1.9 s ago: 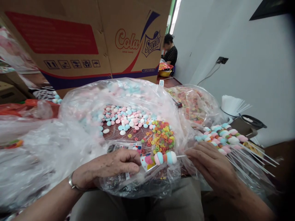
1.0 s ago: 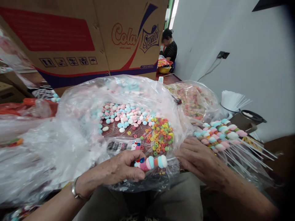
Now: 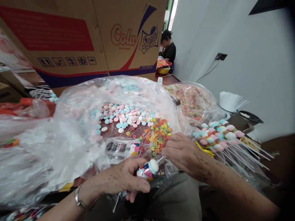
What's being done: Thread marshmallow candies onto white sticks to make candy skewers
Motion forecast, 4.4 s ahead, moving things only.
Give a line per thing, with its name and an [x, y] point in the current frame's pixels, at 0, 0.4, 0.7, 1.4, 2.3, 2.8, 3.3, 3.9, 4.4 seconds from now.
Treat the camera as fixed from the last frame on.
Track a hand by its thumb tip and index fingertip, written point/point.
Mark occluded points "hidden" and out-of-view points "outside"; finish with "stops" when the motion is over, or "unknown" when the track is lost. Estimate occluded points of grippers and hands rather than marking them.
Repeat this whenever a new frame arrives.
marshmallow candy skewer: [145, 173] [145, 176] [143, 172] [140, 178] [141, 172] [141, 174] [140, 172] [138, 174] [137, 177]
clear printed candy wrapper: [138, 177] [139, 181] [137, 176] [131, 186] [135, 176] [134, 180] [135, 176] [132, 179] [133, 181]
left hand: [154, 192]/[149, 181] [152, 203]/[147, 183] [149, 197]/[144, 177] [148, 212]/[145, 192] [150, 194]/[144, 175] [151, 199]/[147, 181] [150, 191]/[146, 173] [143, 194]/[146, 170] [148, 196]/[146, 178]
right hand: [165, 153]/[168, 162] [164, 153]/[168, 162] [161, 157]/[166, 165] [161, 158]/[166, 167] [162, 158]/[167, 168] [158, 158]/[163, 165] [157, 157]/[161, 163] [157, 156]/[163, 165] [155, 159]/[159, 167]

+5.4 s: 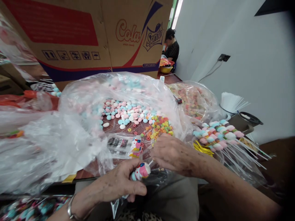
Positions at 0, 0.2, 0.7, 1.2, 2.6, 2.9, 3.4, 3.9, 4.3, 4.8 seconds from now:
marshmallow candy skewer: [137, 175] [138, 175] [139, 174] [137, 177] [134, 172] [132, 172] [130, 172] [134, 167] [135, 175] [134, 173]
clear printed candy wrapper: [133, 178] [135, 178] [137, 176] [136, 178] [130, 180] [129, 183] [125, 182] [131, 171] [132, 179] [133, 176]
left hand: [150, 196]/[146, 178] [149, 195]/[145, 179] [150, 187]/[143, 176] [150, 190]/[147, 174] [148, 185]/[146, 164] [146, 187]/[147, 162] [140, 189]/[141, 173] [146, 180]/[143, 164] [146, 169]/[148, 165] [143, 153]/[143, 161]
right hand: [152, 159]/[158, 165] [154, 157]/[160, 164] [152, 161]/[157, 167] [144, 164]/[149, 168] [150, 158]/[152, 166] [147, 164]/[141, 170] [151, 154]/[151, 161] [146, 154]/[149, 162] [149, 140]/[150, 146] [143, 145]/[144, 151]

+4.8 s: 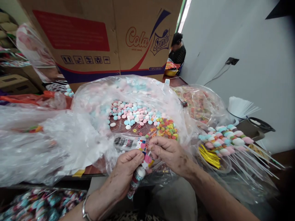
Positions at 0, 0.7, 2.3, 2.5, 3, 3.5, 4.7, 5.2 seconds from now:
marshmallow candy skewer: [141, 172] [142, 165] hidden [154, 161] [154, 174] [151, 170] [147, 163] [139, 177]
clear printed candy wrapper: [139, 174] [139, 169] hidden [154, 161] [152, 177] [150, 173] [145, 167] [136, 178]
gold twist tie: hidden hidden hidden hidden hidden hidden [153, 152] [152, 145]
left hand: [150, 153]/[148, 161] [147, 152]/[142, 160] [164, 179]/[160, 182] [162, 164]/[155, 172] [168, 167]/[156, 176] [162, 162]/[153, 170] [155, 152]/[151, 157] [152, 174]/[154, 178]
right hand: [149, 145]/[150, 151] [144, 156]/[146, 153] [158, 178]/[166, 185] [192, 149]/[185, 147] [202, 155]/[204, 149] [217, 146]/[211, 150] [158, 154]/[155, 162] [152, 168]/[152, 170]

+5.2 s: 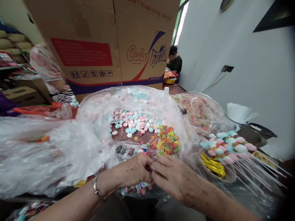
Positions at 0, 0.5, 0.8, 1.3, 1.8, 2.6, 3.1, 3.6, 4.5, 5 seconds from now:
marshmallow candy skewer: [141, 187] [150, 153] [148, 155] hidden hidden hidden hidden hidden hidden hidden
clear printed candy wrapper: [138, 188] [150, 155] [148, 157] hidden hidden hidden hidden hidden hidden hidden
clear printed candy wrapper: [130, 151] [130, 151] [130, 151] [130, 151] [130, 151] [135, 155] [141, 155] [145, 161] [145, 163] [143, 161]
gold twist tie: [153, 153] [152, 144] [151, 143] hidden hidden hidden hidden hidden hidden hidden
left hand: [154, 184]/[156, 187] [147, 142]/[153, 158] [144, 142]/[153, 166] unknown
right hand: [153, 177]/[154, 179] [155, 144]/[154, 151] [153, 148]/[153, 154] [132, 182]/[134, 184] [150, 177]/[152, 187] [151, 167]/[151, 167] [153, 155]/[151, 158] [157, 154]/[160, 165] [186, 154]/[183, 152] [263, 162]/[260, 166]

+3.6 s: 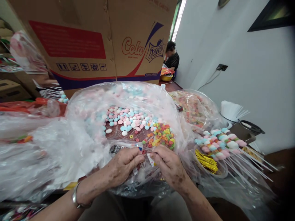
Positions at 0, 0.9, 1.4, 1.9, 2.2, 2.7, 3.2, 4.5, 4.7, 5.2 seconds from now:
clear printed candy wrapper: [140, 161] [144, 161] [140, 160] [136, 158] [131, 157] [131, 158] [134, 168] [141, 192] [140, 196] [141, 188]
marshmallow skewer with green rings: hidden hidden hidden [195, 146] [168, 152] [167, 157] [159, 162] [145, 188] [144, 192] [144, 184]
right hand: [152, 153]/[155, 164] [182, 152]/[179, 150] [252, 158]/[249, 162] [226, 157]/[218, 153] [199, 155]/[192, 154] [198, 157]/[190, 155] [191, 156]/[181, 155] [165, 166]/[171, 177] [159, 169]/[166, 180] [157, 153]/[163, 164]

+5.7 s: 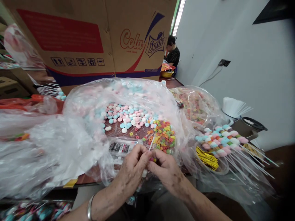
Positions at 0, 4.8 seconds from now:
clear printed candy wrapper: [142, 177] [148, 187]
marshmallow skewer with green rings: [144, 171] [151, 183]
left hand: [151, 151]/[147, 159] [160, 175]/[156, 184]
right hand: [143, 162]/[149, 166] [206, 147]/[200, 148]

